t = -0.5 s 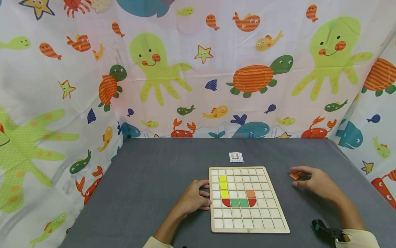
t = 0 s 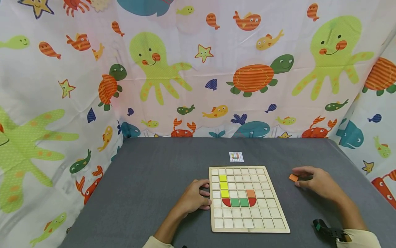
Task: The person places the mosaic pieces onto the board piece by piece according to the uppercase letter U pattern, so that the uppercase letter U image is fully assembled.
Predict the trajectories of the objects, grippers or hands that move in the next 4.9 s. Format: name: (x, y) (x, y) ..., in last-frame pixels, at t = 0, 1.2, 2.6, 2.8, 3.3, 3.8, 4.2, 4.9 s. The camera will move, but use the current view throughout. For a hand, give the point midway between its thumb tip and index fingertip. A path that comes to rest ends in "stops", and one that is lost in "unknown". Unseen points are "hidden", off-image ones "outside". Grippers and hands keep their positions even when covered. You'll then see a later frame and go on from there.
orange square mosaic tile: (293, 178) (283, 178) (250, 184) stops
right hand: (292, 177) (283, 179) (249, 184) (249, 184) (249, 183) (253, 179) (262, 175) (275, 171)

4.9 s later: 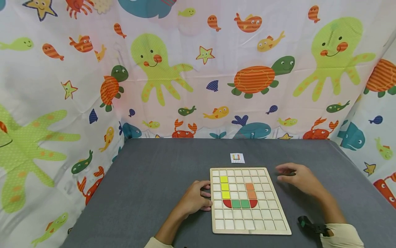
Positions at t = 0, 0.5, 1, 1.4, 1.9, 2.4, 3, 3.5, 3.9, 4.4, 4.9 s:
orange square mosaic tile: (299, 172) (299, 172) (299, 172) (298, 173) (297, 175) (293, 175) (280, 173) (268, 173) (259, 175) (250, 178) (249, 179)
right hand: (276, 172) (286, 171) (295, 171) (297, 173) (297, 174) (293, 174) (280, 172) (268, 173) (259, 174) (250, 176) (249, 175)

